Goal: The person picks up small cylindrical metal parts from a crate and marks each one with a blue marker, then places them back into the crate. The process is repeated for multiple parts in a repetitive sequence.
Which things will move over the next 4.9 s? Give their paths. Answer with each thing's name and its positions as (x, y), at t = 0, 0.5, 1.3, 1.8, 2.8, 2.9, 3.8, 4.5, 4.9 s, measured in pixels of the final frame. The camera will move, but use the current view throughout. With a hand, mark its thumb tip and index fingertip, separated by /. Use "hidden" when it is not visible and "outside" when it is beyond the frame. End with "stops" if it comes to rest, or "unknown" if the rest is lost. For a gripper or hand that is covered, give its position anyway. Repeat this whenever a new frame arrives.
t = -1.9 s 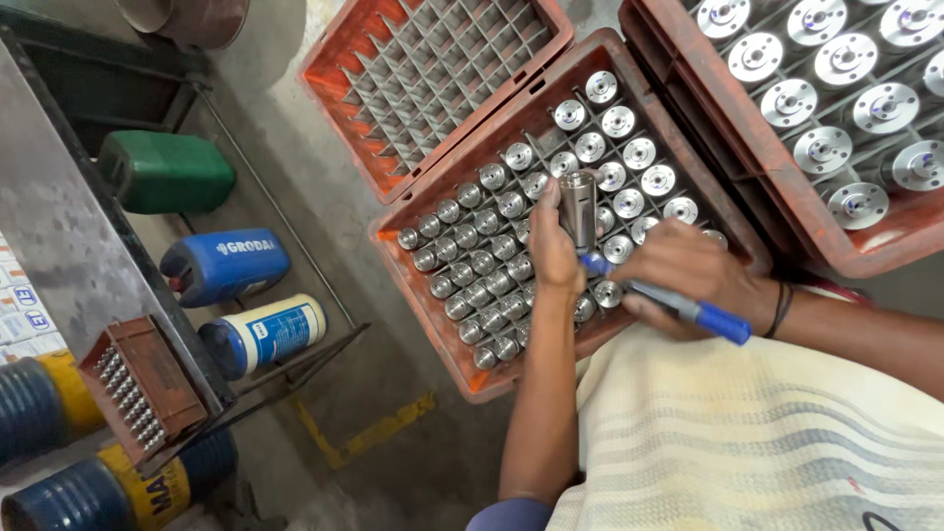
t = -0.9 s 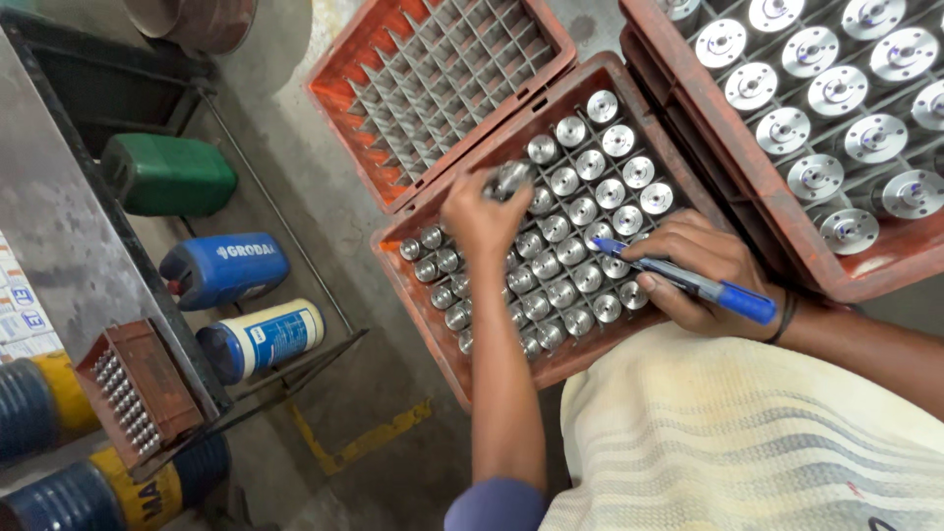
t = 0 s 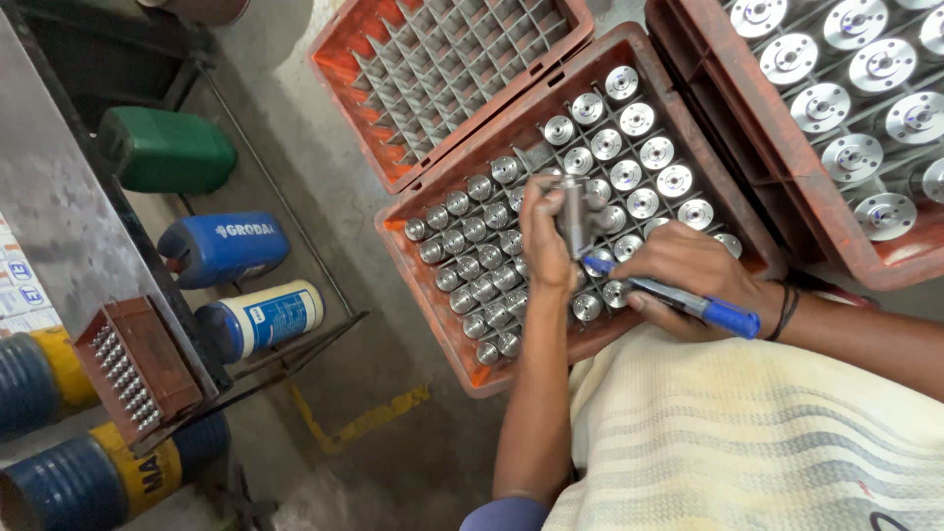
blue marker: (674, 296) (683, 275) (661, 297) (673, 282) (659, 298) (654, 291) (659, 306) (667, 300) (684, 272)
steel cylinder part: (574, 212) (531, 153) stops
steel cylinder part: (504, 170) (501, 174) (566, 223) (503, 177) stops
steel cylinder part: (520, 205) (520, 205) (520, 205) (520, 205) (561, 233) (558, 233) hidden hidden (524, 200)
steel cylinder part: hidden hidden hidden (539, 231) hidden hidden (536, 214) (558, 214) hidden
left hand: (560, 193)/(563, 185) (515, 181)/(480, 170) (561, 206)/(556, 198) (510, 199)/(483, 183) (560, 213)/(552, 202) (546, 216)/(548, 202) (501, 181)/(543, 179) (546, 194)/(557, 185) (578, 220)/(544, 210)
right hand: (637, 283)/(626, 264) (640, 272)/(631, 247) (619, 286)/(607, 271) (628, 280)/(619, 258) (617, 290)/(605, 273) (613, 297)/(600, 280) (620, 294)/(610, 279) (626, 290)/(615, 273) (641, 269)/(630, 247)

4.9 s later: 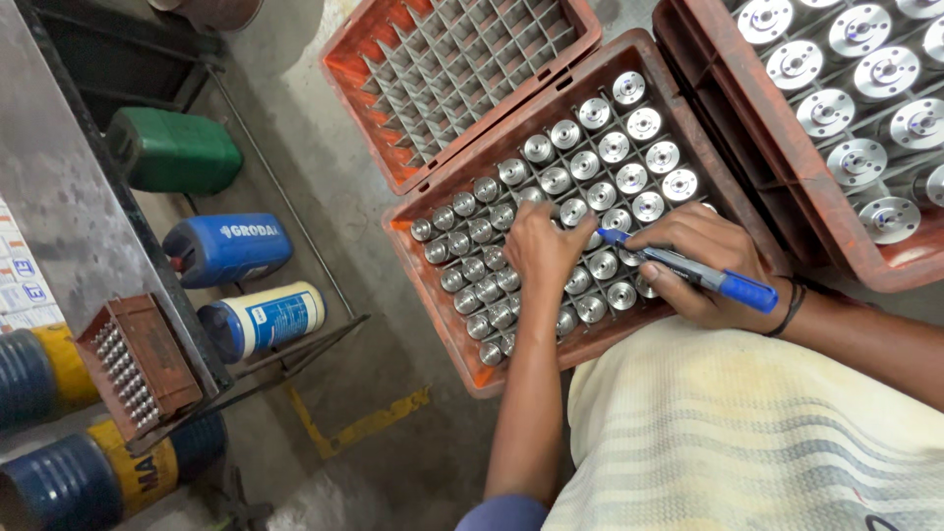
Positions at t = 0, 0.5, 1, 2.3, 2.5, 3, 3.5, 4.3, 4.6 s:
blue marker: (689, 268) (676, 271) (677, 296) (653, 312) (651, 315) (665, 286) (631, 331) (654, 286) (661, 282)
steel cylinder part: hidden (569, 215) (577, 228) hidden hidden (555, 251) stops
steel cylinder part: hidden hidden hidden (557, 243) (553, 248) hidden hidden hidden (525, 266)
steel cylinder part: hidden hidden hidden hidden hidden (516, 244) (541, 257) (518, 241) (518, 241)
left hand: (583, 219)/(549, 209) (542, 197)/(578, 188) (561, 210)/(577, 194) (556, 225)/(551, 213) (540, 232)/(543, 204) (529, 252)/(495, 240) (512, 235)/(540, 224) (520, 240)/(489, 225) (498, 223)/(468, 209)
right hand: (647, 266)/(636, 243) (629, 276)/(619, 260) (637, 294)/(625, 274) (618, 298)/(607, 282) (616, 304)/(603, 291) (625, 287)/(615, 267) (594, 319)/(584, 306) (612, 290)/(601, 270) (617, 284)/(606, 266)

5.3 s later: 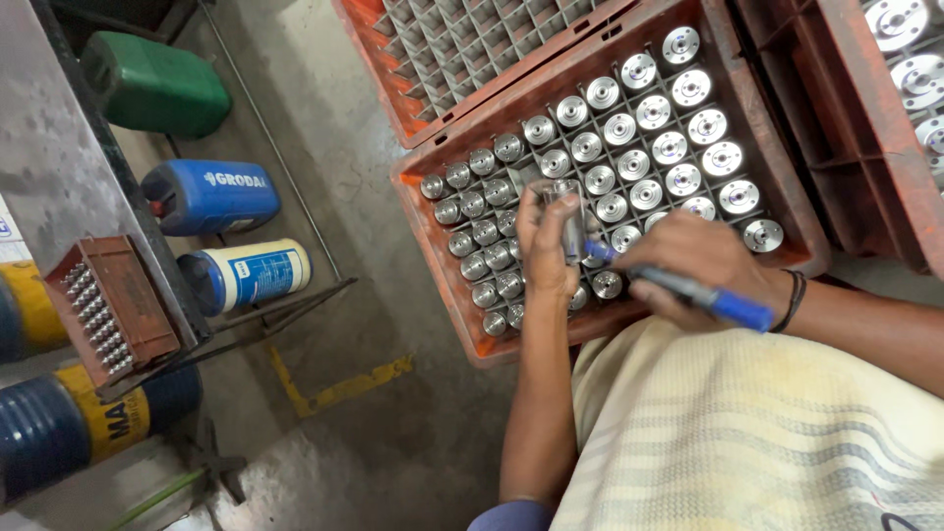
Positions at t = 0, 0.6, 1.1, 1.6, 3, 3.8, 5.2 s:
blue marker: (681, 286) (693, 256) (660, 280) (668, 275) (650, 266) (635, 292) (643, 280)
steel cylinder part: (569, 221) hidden hidden hidden (522, 177) stops
steel cylinder part: (507, 146) (507, 146) (546, 200) (558, 221) (508, 146) stops
steel cylinder part: (482, 162) (482, 162) (482, 162) (482, 162) (457, 186) (535, 221) (481, 161)
steel cylinder part: (497, 192) (497, 192) (497, 192) (497, 192) hidden hidden (544, 228)
left hand: (566, 196)/(562, 181) (527, 159)/(496, 145) (521, 173)/(551, 167) (554, 202)/(551, 185) (424, 192)/(439, 160) (517, 196)/(526, 186) (531, 208)/(537, 189)
right hand: (640, 276)/(627, 259) (646, 259)/(634, 237) (617, 267)/(606, 253) (619, 279)/(607, 260) (604, 270)/(595, 250) (599, 284)/(587, 267) (598, 285)/(588, 273)

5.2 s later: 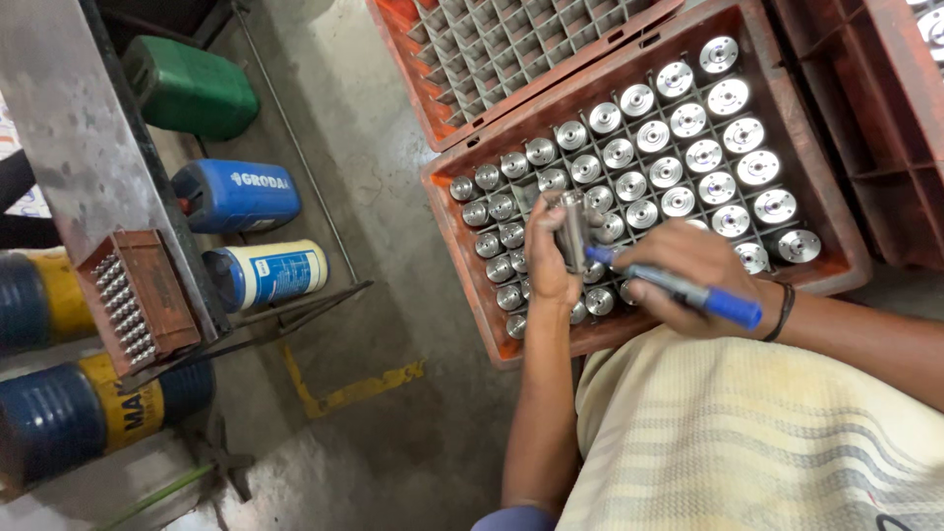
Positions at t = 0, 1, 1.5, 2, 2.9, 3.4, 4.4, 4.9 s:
blue marker: (676, 285) (660, 319) (673, 299) (681, 278) (653, 308) (671, 284) (653, 310) (668, 292)
steel cylinder part: (574, 232) (525, 195) stops
steel cylinder part: hidden (534, 243) (562, 244) (536, 223) stops
steel cylinder part: (512, 235) (512, 235) (512, 235) (512, 235) (556, 246) (506, 240) (509, 236) (511, 234)
steel cylinder part: (487, 245) (487, 245) (487, 245) (487, 245) (487, 245) (507, 246) (554, 250) (485, 248)
left hand: (561, 211)/(567, 194) (498, 221)/(534, 200) (558, 225)/(554, 206) (535, 253)/(498, 223) (553, 224)/(550, 207) (519, 258)/(493, 228) (540, 224)/(547, 213) (496, 253)/(465, 232)
right hand: (629, 288)/(620, 276) (623, 303)/(610, 290) (632, 296)/(618, 279) (638, 277)/(627, 258) (621, 305)/(606, 289) (629, 283)/(618, 261) (621, 306)/(606, 289) (624, 288)/(612, 271)

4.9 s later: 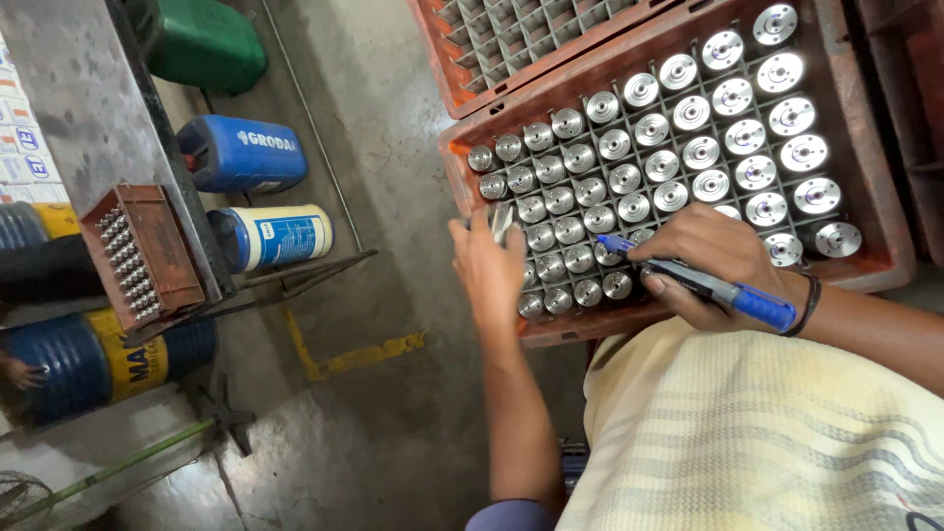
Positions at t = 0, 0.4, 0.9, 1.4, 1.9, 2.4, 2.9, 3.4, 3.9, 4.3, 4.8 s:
blue marker: (699, 280) (701, 273) (677, 310) (692, 289) (702, 272) (722, 261) (689, 290) (693, 269) (703, 263) (681, 268) (692, 278)
steel cylinder part: (493, 186) (475, 191) (573, 223) (539, 213) (495, 197) (494, 192) stops
steel cylinder part: (521, 178) (521, 178) (521, 178) (521, 178) (521, 178) (493, 191) (580, 212) (516, 196) (518, 187) (521, 179) (521, 179)
steel cylinder part: (507, 148) (507, 148) (507, 148) (507, 148) (507, 148) (507, 148) (507, 148) (507, 148) (507, 151) (573, 204) (581, 214)
left hand: (513, 228)/(482, 205) (495, 203)/(471, 179) (538, 193)/(579, 180) (529, 188)/(534, 180) (512, 203)/(484, 177) (517, 195)/(488, 173) (551, 198)/(564, 179) (531, 186)/(511, 185) (520, 161)/(490, 146) (549, 184)/(581, 163) (559, 194)/(577, 179)
right hand: (651, 273)/(641, 254) (656, 269)/(645, 248) (638, 293)/(629, 280) (645, 286)/(631, 268) (655, 270)/(646, 247) (671, 258)/(661, 236) (645, 277)/(633, 263) (647, 275)/(635, 254) (662, 262)/(652, 239) (632, 269)/(623, 252) (645, 278)/(631, 261)

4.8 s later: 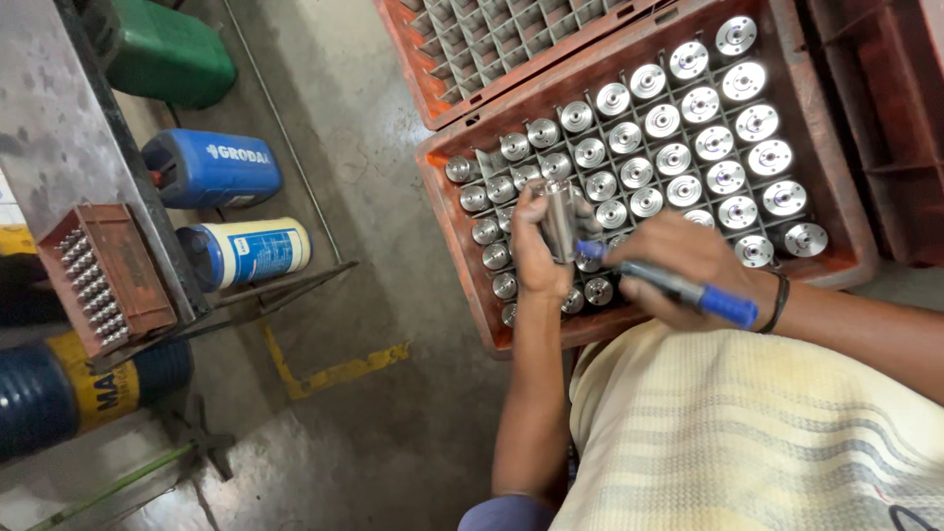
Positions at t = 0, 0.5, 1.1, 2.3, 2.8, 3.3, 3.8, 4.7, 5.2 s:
blue marker: (671, 282) (678, 265) (653, 286) (854, 301) (903, 352) (868, 352) (901, 363) (870, 344) (844, 364)
steel cylinder part: (561, 221) (487, 156) stops
steel cylinder part: (459, 170) (459, 170) (557, 217) (462, 163) stops
steel cylinder part: (783, 198) (783, 198) (783, 198) (783, 198) (783, 198) (783, 198) (783, 198) (744, 224) (754, 230)
left hand: (538, 202)/(555, 187) (477, 186)/(449, 165) (525, 196)/(555, 184) (638, 207)/(623, 189) (762, 216)/(738, 178) (731, 181)/(748, 195) (759, 230)/(733, 196) (743, 177)/(780, 198) (788, 205)/(780, 198)
right hand: (626, 283)/(612, 268) (632, 269)/(623, 246) (606, 288)/(600, 272) (798, 277)/(793, 251) (850, 321)/(852, 293) (799, 322)/(804, 300) (843, 327)/(853, 303) (806, 320)/(811, 301) (812, 330)/(810, 310)

